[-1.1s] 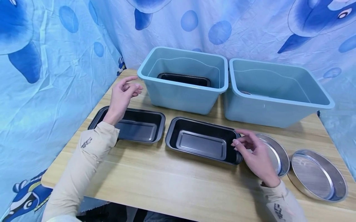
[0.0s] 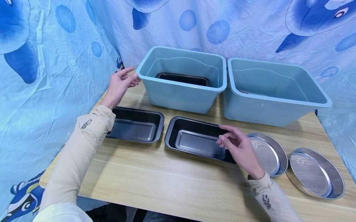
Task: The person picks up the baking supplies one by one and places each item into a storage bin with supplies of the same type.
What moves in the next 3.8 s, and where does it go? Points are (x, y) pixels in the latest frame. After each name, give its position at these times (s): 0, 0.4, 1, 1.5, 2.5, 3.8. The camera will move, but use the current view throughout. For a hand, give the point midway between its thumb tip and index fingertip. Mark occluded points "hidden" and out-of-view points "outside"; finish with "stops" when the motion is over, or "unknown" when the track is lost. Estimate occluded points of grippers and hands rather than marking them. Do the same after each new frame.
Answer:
right hand: (218, 133) (211, 133) (205, 131) (196, 130) (170, 138) (157, 144)

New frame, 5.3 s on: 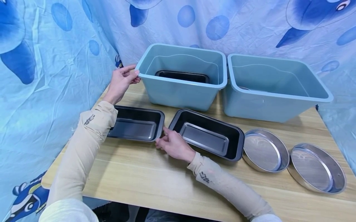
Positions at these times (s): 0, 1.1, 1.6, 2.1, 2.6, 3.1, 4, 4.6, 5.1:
black rectangular loaf pan: (130, 124) (129, 124) (129, 124) (128, 124) (128, 126) (129, 128) (135, 124) (143, 120) (151, 118)
right hand: (156, 133) (156, 129) (156, 130) (155, 128) (156, 125) (158, 123) (165, 119) (174, 115) (182, 113)

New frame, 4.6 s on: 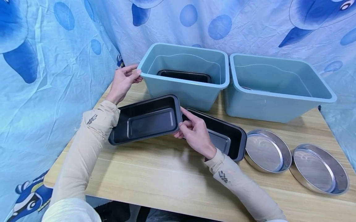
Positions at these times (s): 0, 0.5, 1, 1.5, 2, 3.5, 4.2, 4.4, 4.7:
black rectangular loaf pan: (146, 120) (154, 117) (159, 117) (163, 117) (170, 115) (186, 99) (192, 88) (193, 85) (195, 81)
right hand: (176, 115) (184, 113) (191, 114) (198, 114) (208, 114) (233, 106) (237, 98) (238, 96) (239, 92)

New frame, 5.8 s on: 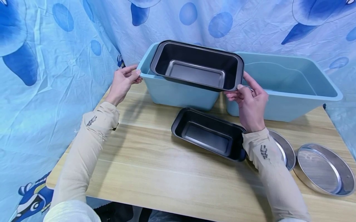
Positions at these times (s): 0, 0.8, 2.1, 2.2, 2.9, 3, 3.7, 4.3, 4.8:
black rectangular loaf pan: (197, 66) (192, 60) (195, 71) (193, 75) (185, 76) stops
right hand: (239, 76) (232, 67) (221, 66) (220, 67) (227, 85) (230, 88) (244, 115) (250, 131) (250, 143)

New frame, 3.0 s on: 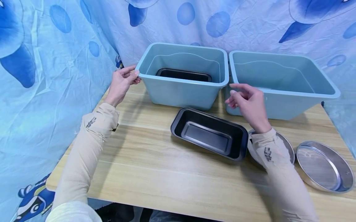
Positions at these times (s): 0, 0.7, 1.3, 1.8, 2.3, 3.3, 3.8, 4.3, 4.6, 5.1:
black rectangular loaf pan: (209, 134) (209, 134) (209, 134) (209, 134) (209, 134) (209, 134) (211, 133) (211, 134) (213, 131) (217, 122)
right hand: (228, 87) (243, 114) (248, 130) (249, 142) (245, 148) (242, 149) (247, 143) (248, 143) (252, 141) (261, 135)

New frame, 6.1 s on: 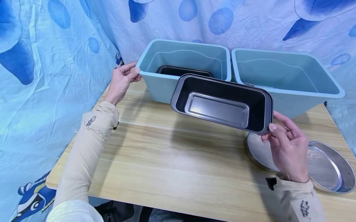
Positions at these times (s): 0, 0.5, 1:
black rectangular loaf pan: (222, 104) (220, 95) (219, 86)
right hand: (269, 119) (268, 108) (267, 100)

